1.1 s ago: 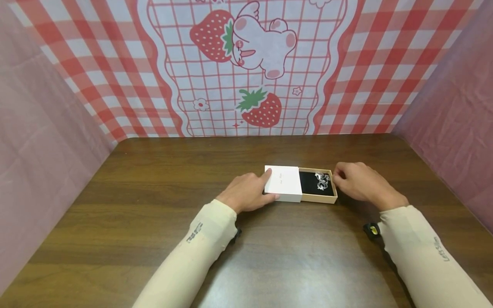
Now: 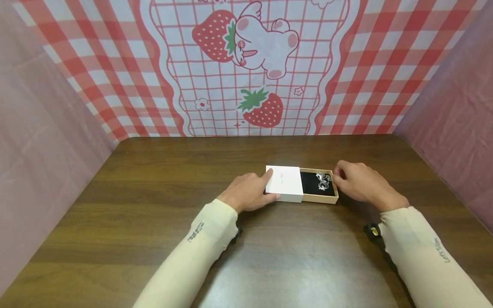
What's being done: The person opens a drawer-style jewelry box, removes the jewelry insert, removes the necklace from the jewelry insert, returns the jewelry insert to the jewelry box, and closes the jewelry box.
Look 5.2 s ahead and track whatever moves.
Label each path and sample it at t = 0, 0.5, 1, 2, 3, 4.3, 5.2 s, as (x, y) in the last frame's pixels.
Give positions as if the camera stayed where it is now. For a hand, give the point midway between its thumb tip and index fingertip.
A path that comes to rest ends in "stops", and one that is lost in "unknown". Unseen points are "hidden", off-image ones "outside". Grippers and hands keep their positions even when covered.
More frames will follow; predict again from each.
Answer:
right hand: (337, 178) (336, 177) (336, 177) (332, 178) (328, 180) (324, 179) (325, 184)

